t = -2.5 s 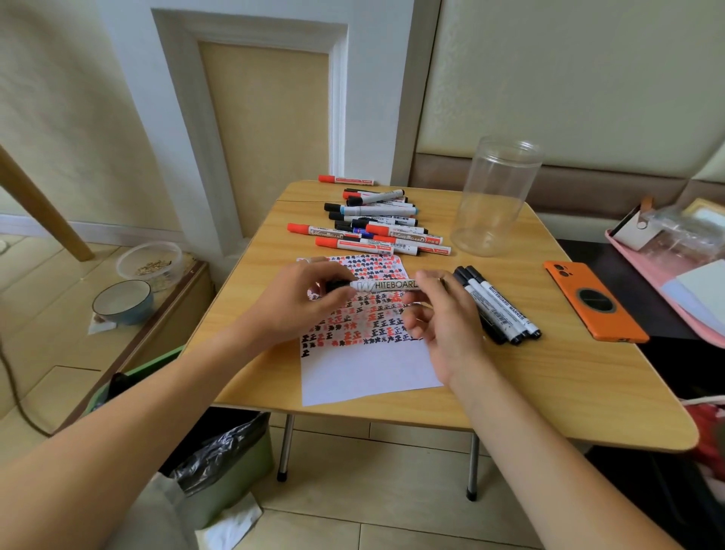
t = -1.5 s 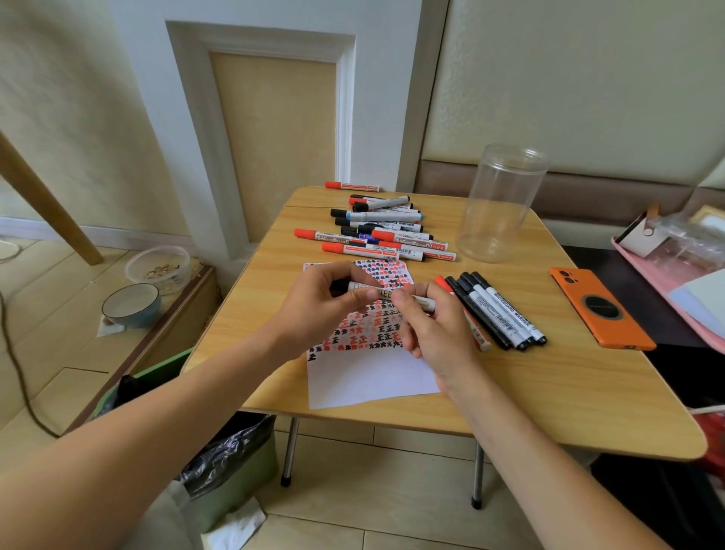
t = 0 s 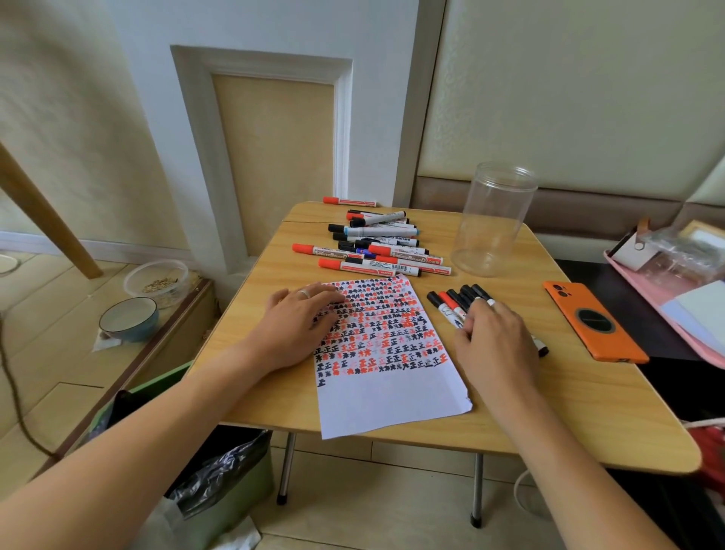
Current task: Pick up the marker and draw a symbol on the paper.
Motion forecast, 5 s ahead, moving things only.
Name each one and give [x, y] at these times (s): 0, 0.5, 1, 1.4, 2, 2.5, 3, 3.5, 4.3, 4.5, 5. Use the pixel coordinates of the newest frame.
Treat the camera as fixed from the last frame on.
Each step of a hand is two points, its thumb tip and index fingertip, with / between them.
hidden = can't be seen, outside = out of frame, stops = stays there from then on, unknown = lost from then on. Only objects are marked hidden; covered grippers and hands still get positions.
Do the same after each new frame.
black-capped whiteboard marker: [452, 316] [457, 322] [462, 329] stops
red whiteboard marker: [357, 268] [357, 268] [348, 264] [346, 268] [371, 329] [376, 328] [381, 327] [385, 325] [395, 321] [397, 307] [381, 321]
paper with red and black symbols: [385, 352] [386, 353] [378, 355] [372, 362] [365, 363] [365, 364] [365, 364] [365, 364] [379, 357] [380, 353] [372, 346]
red marker cap: hidden hidden hidden hidden hidden hidden hidden [348, 317] [347, 304] [347, 301] [346, 295]
left hand: [338, 309]/[346, 292] [338, 309]/[346, 293] [337, 308]/[346, 290] [328, 297]/[326, 267] [358, 318]/[354, 334] [358, 307]/[346, 326] [354, 307]/[344, 326] [360, 317]/[359, 316] [350, 313]/[348, 282] [340, 323]/[339, 303] [340, 339]/[341, 314]
right hand: [467, 322]/[474, 324] [411, 292]/[412, 297] [358, 262]/[358, 258] [353, 265]/[354, 262] [361, 334]/[367, 325] [356, 323]/[364, 321] [347, 322]/[357, 318] [366, 328]/[386, 323] [382, 325]/[389, 308] [403, 307]/[397, 303] [391, 313]/[373, 290]

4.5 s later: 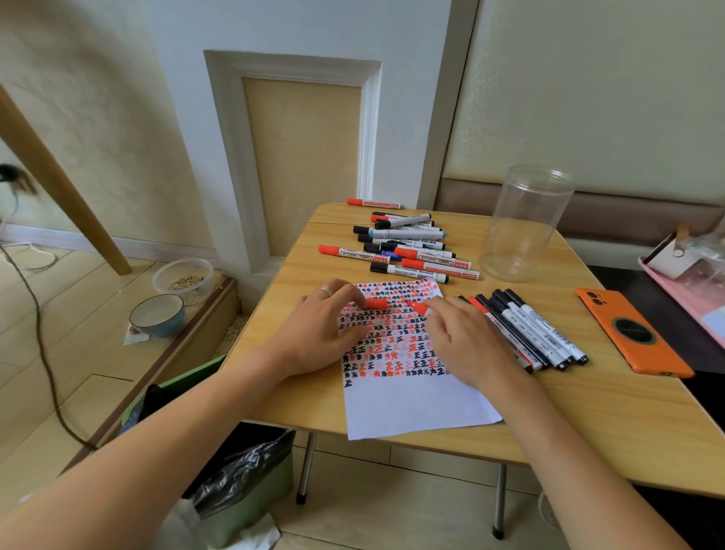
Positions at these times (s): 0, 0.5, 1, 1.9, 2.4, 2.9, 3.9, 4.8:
red whiteboard marker: [427, 312] [414, 326] [421, 339] [409, 348] [410, 350] [413, 350] [412, 351] [449, 320]
left hand: [369, 326]/[367, 306] [368, 342]/[368, 317] [368, 342]/[369, 318] [366, 351]/[367, 319] [366, 350]/[367, 320] [366, 350]/[367, 319] [368, 351]/[367, 319] [385, 302]/[390, 297]
right hand: [432, 311]/[425, 307] [421, 318]/[404, 294] [390, 332]/[391, 335] [375, 347]/[384, 358] [376, 351]/[386, 363] [377, 348]/[387, 360] [376, 351]/[387, 364] [416, 311]/[422, 317]

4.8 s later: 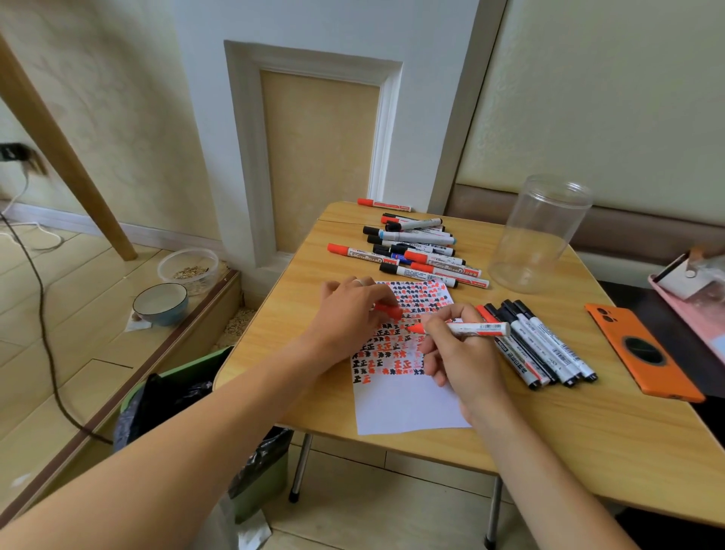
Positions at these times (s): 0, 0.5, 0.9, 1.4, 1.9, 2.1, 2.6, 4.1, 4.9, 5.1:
red whiteboard marker: [460, 329] [458, 331] [409, 323] [404, 331] [404, 333] [404, 334] [371, 316] hidden hidden hidden
red marker cap: [389, 310] [403, 326] hidden hidden hidden hidden hidden hidden hidden hidden
left hand: [393, 306]/[398, 301] [407, 333]/[416, 324] [391, 322]/[391, 315] [404, 336]/[408, 321] [401, 336]/[401, 332] [402, 336]/[399, 334] [363, 322]/[365, 309] [289, 291]/[290, 267] [384, 325]/[383, 293] [383, 326]/[383, 292]
right hand: [425, 317]/[431, 324] [418, 318]/[426, 332] [448, 298]/[441, 313] [415, 318]/[416, 333] [410, 320]/[417, 338] [409, 318]/[416, 340] [402, 317]/[409, 303] [373, 335]/[366, 315] [425, 277]/[415, 280] [411, 263]/[407, 263]

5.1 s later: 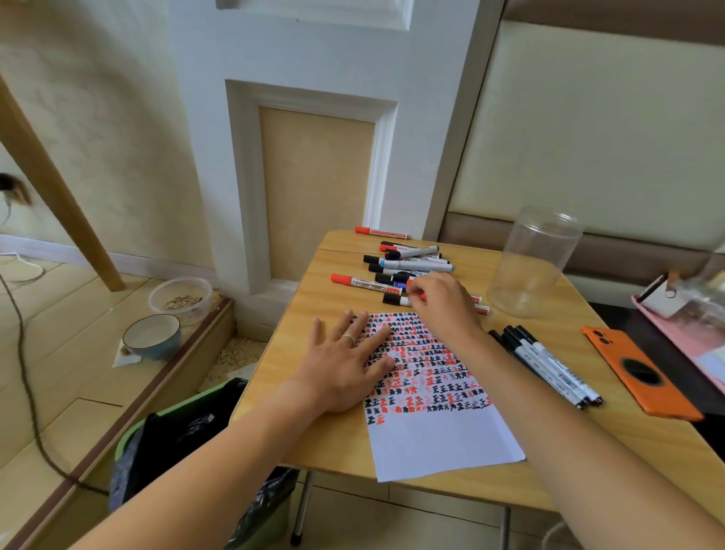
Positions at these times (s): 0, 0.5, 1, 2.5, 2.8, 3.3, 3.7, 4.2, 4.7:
black-capped whiteboard marker: [409, 303] [408, 292] [416, 365] [429, 367] [436, 361] [440, 363] [446, 378] [446, 389] [440, 389]
left hand: [393, 356]/[390, 322] [391, 348]/[387, 317] [405, 359]/[408, 357] [390, 356]/[395, 344] [388, 364]/[384, 321] [390, 373]/[384, 322] [389, 374]/[375, 327] [390, 385]/[373, 327] [390, 388]/[373, 328]
right hand: [415, 292]/[410, 291] [406, 296]/[407, 286] [413, 372]/[408, 355] [430, 367]/[432, 370] [443, 367]/[432, 352] [435, 366]/[421, 339] [414, 381]/[411, 381] [400, 394]/[414, 402] [397, 397]/[408, 403]

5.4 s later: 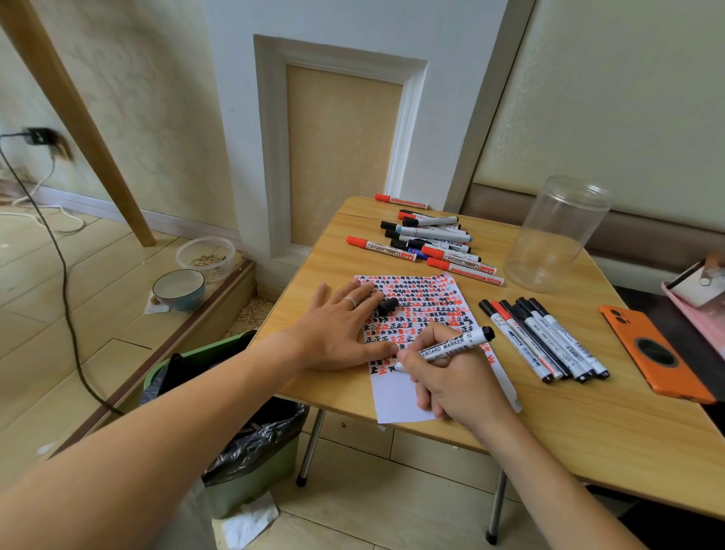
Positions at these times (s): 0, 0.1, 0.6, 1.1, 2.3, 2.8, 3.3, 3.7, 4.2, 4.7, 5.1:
black-capped whiteboard marker: [446, 348] [446, 349] [442, 350] [448, 347] [475, 328] [412, 328] [425, 331] [421, 337] [523, 309] [518, 325] [507, 315]
paper with red and black symbols: [425, 346] [425, 346] [425, 346] [425, 346] [425, 346] [425, 346] [425, 346] [425, 346] [434, 347] [437, 346] [444, 343]
left hand: [394, 342]/[384, 288] [394, 342]/[384, 289] [393, 341]/[383, 289] [396, 339]/[388, 292] [427, 332]/[426, 328] [412, 330]/[409, 322] [420, 332]/[414, 332] [419, 344]/[418, 329] [400, 318]/[394, 289] [402, 308]/[394, 283] [398, 302]/[391, 276]
right hand: [403, 349]/[413, 357] [403, 349]/[412, 357] [399, 351]/[409, 358] [404, 350]/[413, 358] [426, 318]/[430, 327] [433, 324]/[432, 330] [432, 325]/[434, 336] [425, 341]/[435, 345] [534, 322]/[540, 326] [520, 336]/[533, 337] [510, 309]/[521, 310]

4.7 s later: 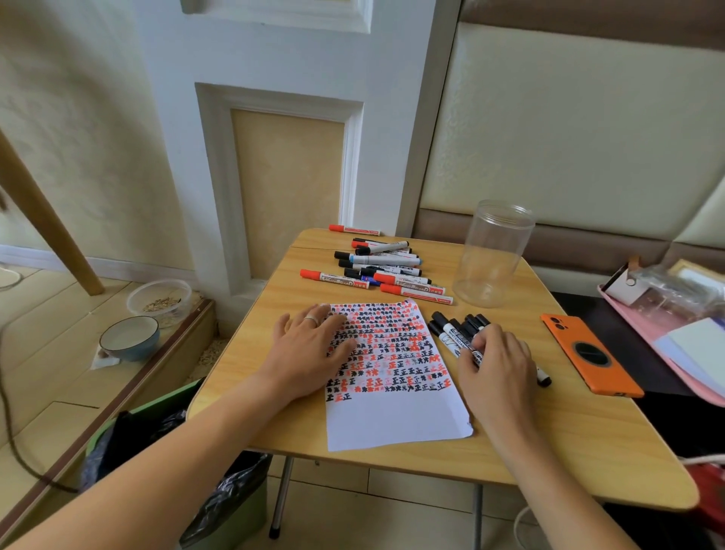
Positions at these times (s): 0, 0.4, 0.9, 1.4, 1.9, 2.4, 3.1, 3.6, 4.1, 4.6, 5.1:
black-capped whiteboard marker: [462, 342] [450, 334] [456, 359] stops
red whiteboard marker: [410, 284] [410, 284] [404, 282] [402, 293] [404, 295] [406, 277] [378, 349] [379, 342] [394, 349] [399, 348] [401, 346]
red whiteboard marker: [334, 279] [334, 279] [334, 279] [331, 284] [327, 292] [331, 286] stops
left hand: [355, 336]/[347, 312] [352, 331]/[345, 305] [351, 329]/[344, 304] [351, 330]/[345, 305] [351, 331]/[345, 307] [349, 330]/[344, 304] [364, 337]/[366, 342] [373, 328]/[365, 345] [372, 334]/[369, 345] [362, 330]/[361, 322] [347, 347]/[354, 342]
right hand: [469, 352]/[479, 352] [456, 327]/[464, 327] [412, 283]/[411, 276] [413, 282]/[408, 286] [402, 295]/[402, 290] [409, 277]/[409, 273] [375, 353]/[375, 348] [373, 344]/[380, 343] [375, 349]/[392, 352] [390, 347]/[399, 347] [405, 345]/[401, 354]

